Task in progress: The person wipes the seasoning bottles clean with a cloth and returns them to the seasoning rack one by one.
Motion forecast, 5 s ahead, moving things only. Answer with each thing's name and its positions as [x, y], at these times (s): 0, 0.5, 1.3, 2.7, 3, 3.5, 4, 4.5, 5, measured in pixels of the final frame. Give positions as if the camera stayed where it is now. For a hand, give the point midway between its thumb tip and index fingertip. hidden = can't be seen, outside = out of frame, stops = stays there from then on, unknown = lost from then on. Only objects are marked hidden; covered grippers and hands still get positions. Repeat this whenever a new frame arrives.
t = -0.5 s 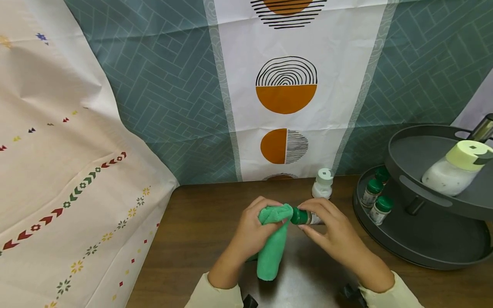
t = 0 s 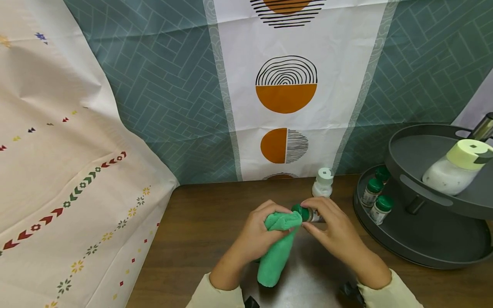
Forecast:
green cloth: [277, 246] [272, 238] [292, 251] [303, 242] [291, 233] [294, 239] [293, 241] [292, 241] [297, 249]
green-capped spice jar: [307, 214] [303, 220] [319, 222] [319, 218] [311, 221] [313, 222] [311, 223] [311, 226] [316, 221]
left hand: [292, 222] [283, 212] [304, 231] [305, 224] [287, 208] [295, 219] [293, 217] [293, 218] [301, 229]
right hand: [301, 216] [296, 221] [315, 201] [321, 200] [309, 204] [308, 206] [308, 204] [305, 208] [315, 201]

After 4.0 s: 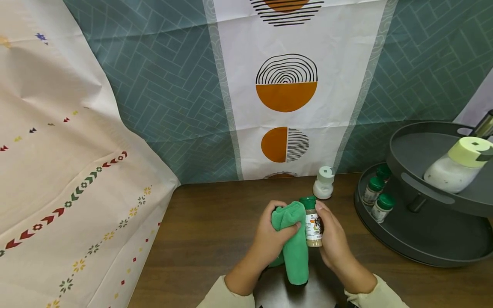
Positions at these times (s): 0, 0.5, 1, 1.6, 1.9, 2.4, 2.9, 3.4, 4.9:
green cloth: [293, 240] [293, 240] [298, 248] [296, 243] [301, 251] [289, 238] [301, 251] [293, 241] [294, 241]
green-capped spice jar: [312, 222] [312, 224] [317, 220] [314, 224] [322, 219] [309, 227] [319, 220] [311, 223] [313, 225]
left hand: [293, 216] [293, 216] [302, 228] [298, 222] [306, 233] [290, 215] [306, 233] [293, 218] [295, 221]
right hand: [309, 202] [306, 207] [316, 200] [310, 204] [325, 199] [304, 208] [321, 201] [306, 206] [305, 208]

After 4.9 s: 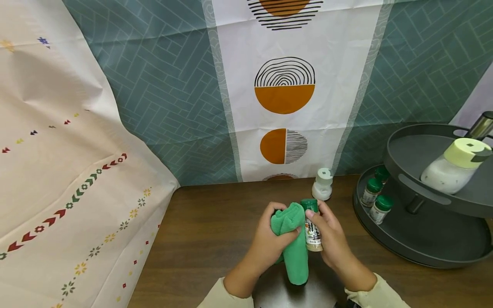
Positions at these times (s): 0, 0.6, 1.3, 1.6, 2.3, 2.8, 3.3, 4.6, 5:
green cloth: [293, 240] [298, 251] [298, 244] [295, 238] [292, 243] [292, 247] [290, 240] [292, 243] [295, 248]
green-capped spice jar: [312, 225] [320, 216] [313, 203] [324, 197] [324, 200] [325, 200] [323, 202] [324, 202] [326, 200]
left hand: [294, 221] [303, 230] [299, 223] [295, 216] [294, 214] [297, 218] [292, 212] [295, 215] [301, 222]
right hand: [304, 208] [318, 196] [315, 196] [328, 189] [315, 195] [316, 194] [313, 198] [313, 198] [317, 196]

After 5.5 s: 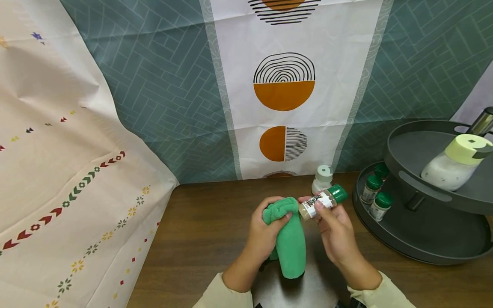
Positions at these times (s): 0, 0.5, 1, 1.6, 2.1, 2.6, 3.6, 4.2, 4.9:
green cloth: [288, 237] [293, 247] [288, 237] [270, 228] [266, 237] stops
green-capped spice jar: [323, 202] [327, 200] [327, 200] [362, 205] [394, 215] [409, 217] [401, 219] [392, 211] [389, 210]
left hand: [288, 208] [297, 219] [286, 207] [265, 203] [261, 212] [261, 216] stops
right hand: [314, 198] [317, 196] [321, 195] [352, 202] [385, 212] [406, 218] [400, 217] [392, 210] [387, 216]

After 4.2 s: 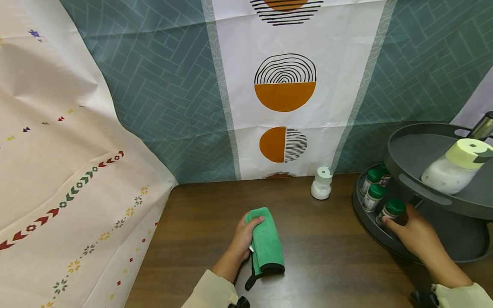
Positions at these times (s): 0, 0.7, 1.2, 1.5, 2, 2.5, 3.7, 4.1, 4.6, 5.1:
small white shaker bottle with pale cap: [322, 183] [322, 183] [322, 183] [322, 183] [322, 183] [322, 183] [318, 186] [310, 203] [305, 213] [301, 219]
left hand: [261, 217] [262, 217] [262, 217] [262, 217] [262, 218] [262, 218] [266, 213] [272, 205] [276, 211] [283, 219]
right hand: [391, 212] [387, 218] [339, 202] [331, 191] [329, 184] [324, 179] [317, 182] [306, 199] [298, 212] [292, 218]

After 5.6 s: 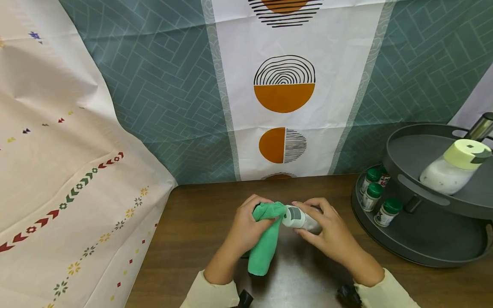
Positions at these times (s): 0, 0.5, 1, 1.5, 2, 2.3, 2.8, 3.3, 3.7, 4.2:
green cloth: [266, 236] [272, 247] [270, 239] [270, 241] [272, 241] [268, 232] [279, 227] [292, 247] [285, 244] [285, 240]
small white shaker bottle with pale cap: [301, 219] [302, 217] [301, 222] [306, 216] [302, 225] [301, 223] [303, 227] [318, 216] [308, 223] [309, 221]
left hand: [275, 212] [287, 223] [280, 213] [281, 216] [283, 217] [275, 208] [282, 211] [302, 233] [293, 223] [292, 219]
right hand: [294, 218] [296, 217] [292, 220] [298, 215] [291, 223] [291, 222] [297, 216] [311, 204] [301, 210] [309, 204]

